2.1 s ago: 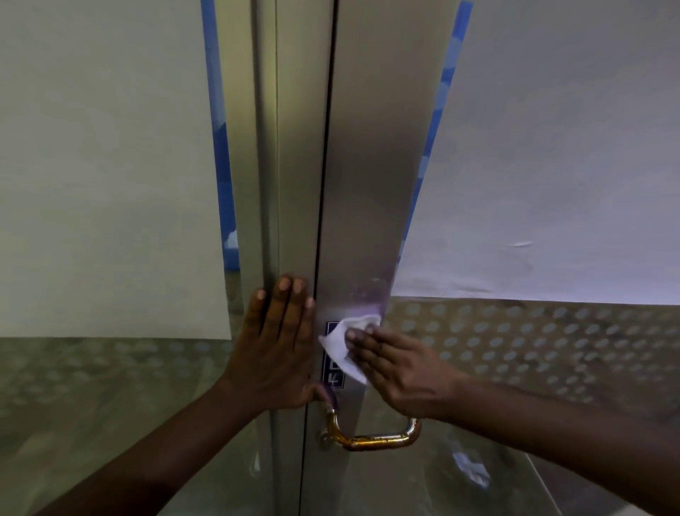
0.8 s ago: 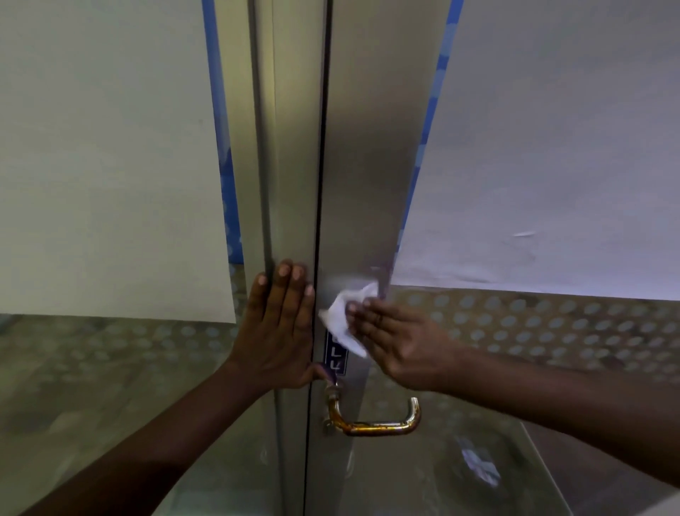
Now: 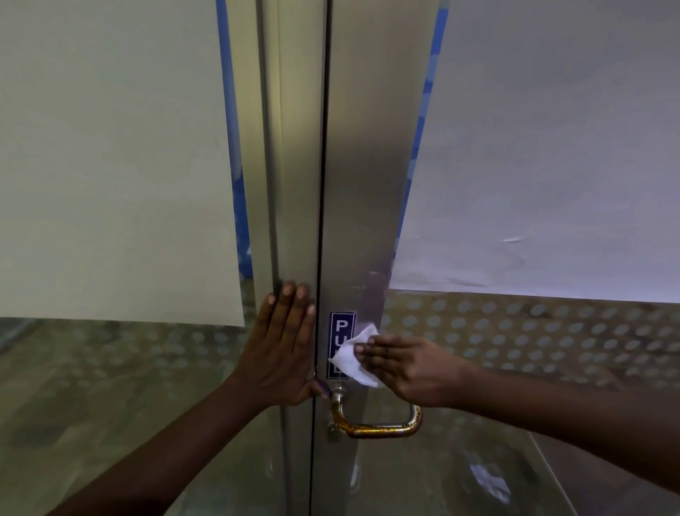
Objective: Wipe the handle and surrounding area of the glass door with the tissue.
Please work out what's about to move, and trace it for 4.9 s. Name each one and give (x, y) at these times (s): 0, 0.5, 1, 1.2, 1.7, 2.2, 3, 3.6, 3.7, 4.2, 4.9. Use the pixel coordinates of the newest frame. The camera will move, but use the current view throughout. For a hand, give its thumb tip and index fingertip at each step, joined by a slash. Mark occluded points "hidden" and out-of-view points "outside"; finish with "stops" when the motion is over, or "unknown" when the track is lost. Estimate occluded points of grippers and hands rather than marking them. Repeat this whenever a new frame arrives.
white paper tissue: (354, 356) (357, 356) (397, 372) (370, 368) (340, 397) (337, 394) (345, 403) (347, 399) (348, 401) (363, 415) (400, 422)
left hand: (339, 374)/(312, 290) (326, 389)/(301, 309) (323, 376)/(304, 310) (324, 371)/(309, 313) (324, 367)/(308, 312) (321, 356)/(309, 314) (333, 362)/(308, 313) stops
right hand: (380, 373)/(363, 359) (373, 378)/(360, 373) (408, 351)/(382, 356) (371, 368)/(361, 380) (331, 444)/(327, 443) (340, 445)/(334, 437) (347, 424)/(344, 434) (344, 417)/(345, 410) (343, 426)/(342, 420) (377, 425)/(371, 427) (416, 417)/(402, 408)

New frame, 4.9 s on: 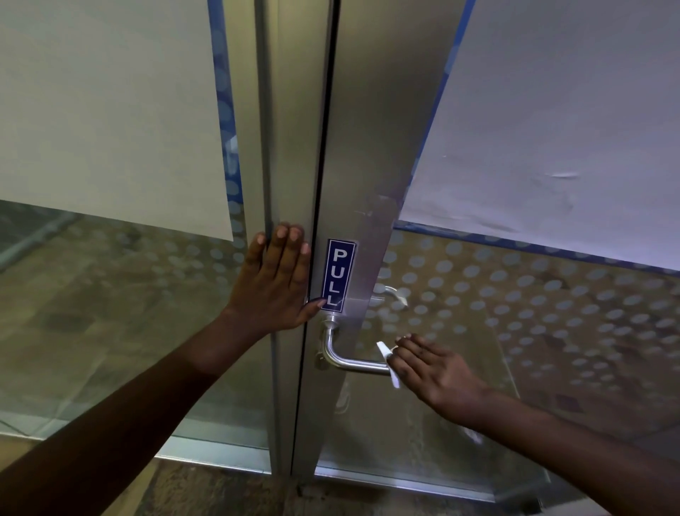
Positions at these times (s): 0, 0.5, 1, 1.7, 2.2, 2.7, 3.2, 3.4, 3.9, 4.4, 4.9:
white paper tissue: (389, 362) (417, 356) (404, 357) (345, 375) (412, 370) (400, 363) (338, 373) (335, 354) (388, 370) (399, 357) (360, 422)
left hand: (327, 291)/(304, 238) (328, 291)/(304, 235) (326, 291)/(304, 236) (326, 291)/(304, 237) (326, 294)/(303, 237) (328, 297)/(305, 236) (328, 298)/(306, 237) (327, 298)/(305, 237) (327, 301)/(305, 237) (346, 319)/(317, 255) (389, 378)/(373, 301)
right hand: (406, 360)/(393, 349) (425, 351)/(413, 350) (401, 355)/(397, 343) (336, 389)/(332, 365) (401, 371)/(405, 350) (396, 361)/(395, 337) (324, 379)/(329, 348) (325, 362)/(329, 355) (379, 367)/(381, 350) (386, 395)/(396, 354) (367, 427)/(360, 416)

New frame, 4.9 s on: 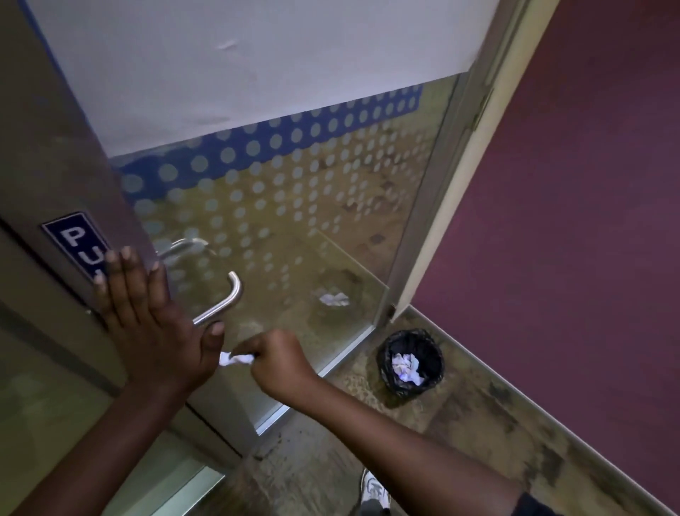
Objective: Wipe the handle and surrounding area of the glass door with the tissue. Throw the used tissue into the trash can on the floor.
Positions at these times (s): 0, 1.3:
white paper tissue: (236, 359) (437, 330)
left hand: (216, 302)/(153, 254) (416, 338)/(411, 321)
right hand: (243, 356)/(233, 354) (439, 338)/(437, 338)

